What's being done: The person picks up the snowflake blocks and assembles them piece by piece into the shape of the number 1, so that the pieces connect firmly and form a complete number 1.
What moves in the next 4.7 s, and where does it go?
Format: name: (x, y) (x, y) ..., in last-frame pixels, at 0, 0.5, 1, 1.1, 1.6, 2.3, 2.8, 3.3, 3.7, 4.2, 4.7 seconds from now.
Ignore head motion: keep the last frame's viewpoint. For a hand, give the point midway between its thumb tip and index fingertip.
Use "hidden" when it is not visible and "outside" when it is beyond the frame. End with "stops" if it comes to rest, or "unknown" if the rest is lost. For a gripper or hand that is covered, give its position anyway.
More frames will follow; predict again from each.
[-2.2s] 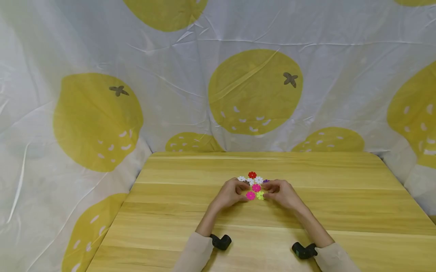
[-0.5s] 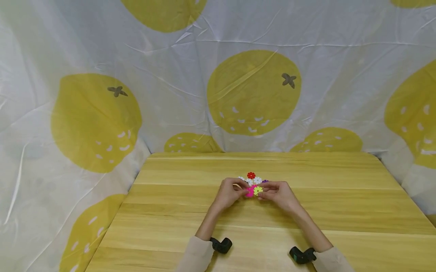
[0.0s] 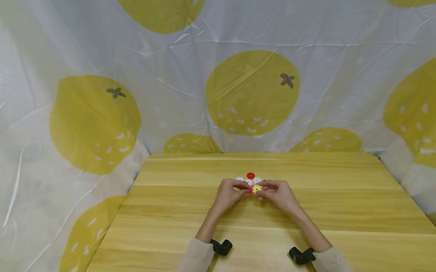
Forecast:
pink snowflake block: (250, 190) (250, 189) (250, 188) (250, 188) (250, 188) (250, 187) (250, 187) (250, 188) (249, 188) (246, 188) (240, 188)
yellow snowflake block: (257, 189) (257, 188) (257, 187) (256, 187) (256, 187) (256, 188) (257, 188) (257, 188) (256, 187) (253, 189) (247, 188)

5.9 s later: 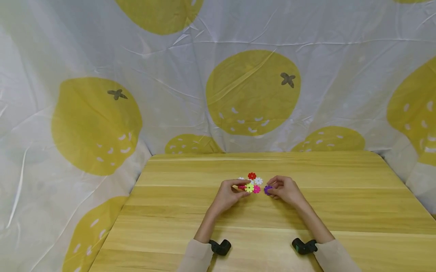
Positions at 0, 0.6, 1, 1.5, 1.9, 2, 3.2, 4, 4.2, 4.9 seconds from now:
purple snowflake block: (268, 190) (261, 189) (259, 189) (259, 189) (259, 189) (259, 189) (258, 190) (255, 190) (255, 189) (251, 191)
right hand: (263, 188) (257, 188) (256, 188) (255, 189) (254, 189) (254, 189) (254, 188) (252, 189) stops

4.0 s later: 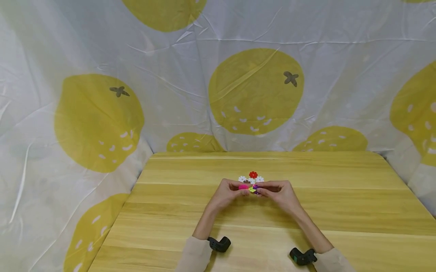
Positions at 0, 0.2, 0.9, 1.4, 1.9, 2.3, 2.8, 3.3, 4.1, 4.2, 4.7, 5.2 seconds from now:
pink snowflake block: (243, 187) (242, 186) (239, 188) (236, 188) stops
yellow snowflake block: (251, 190) (250, 189) (246, 190) (242, 188) stops
purple snowflake block: (257, 189) (256, 188) (253, 189) (249, 188) stops

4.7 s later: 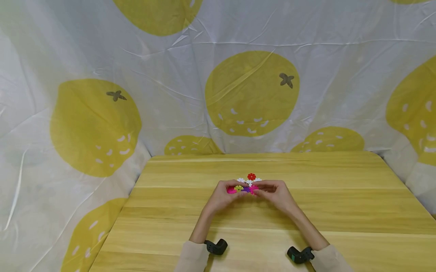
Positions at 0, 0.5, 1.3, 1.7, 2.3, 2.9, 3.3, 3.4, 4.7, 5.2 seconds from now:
pink snowflake block: (232, 191) (231, 191) (230, 190) (231, 189) (229, 189) (221, 186) hidden hidden hidden hidden
yellow snowflake block: (238, 188) (238, 189) (237, 188) (237, 189) (233, 191) (225, 189) (225, 189) (226, 189) (227, 190) (230, 190)
purple snowflake block: (247, 190) (246, 190) (245, 190) (243, 190) (238, 190) (231, 188) (231, 189) (232, 189) (234, 190) (236, 190)
pink snowflake block: (253, 190) (252, 191) (251, 190) (250, 190) (246, 190) (237, 188) (237, 189) (238, 189) (241, 191) (243, 192)
left hand: (244, 191) (243, 191) (242, 191) (243, 189) (242, 190) (234, 189) (234, 189) (235, 190) (238, 192) (240, 193)
right hand: (249, 189) (249, 190) (249, 189) (249, 189) (244, 188) (243, 187) (240, 188) (240, 189) (248, 190) (248, 191)

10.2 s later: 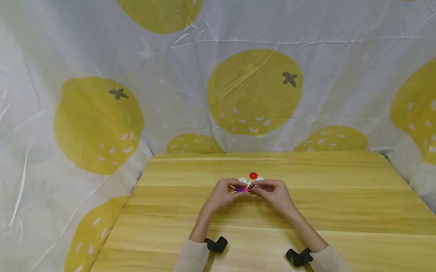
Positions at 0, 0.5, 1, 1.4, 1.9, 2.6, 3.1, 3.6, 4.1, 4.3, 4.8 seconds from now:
purple snowflake block: (239, 190) (236, 190) (232, 189) stops
pink snowflake block: (245, 190) (242, 189) (238, 189) stops
brown snowflake block: (251, 189) (249, 189) (245, 189) stops

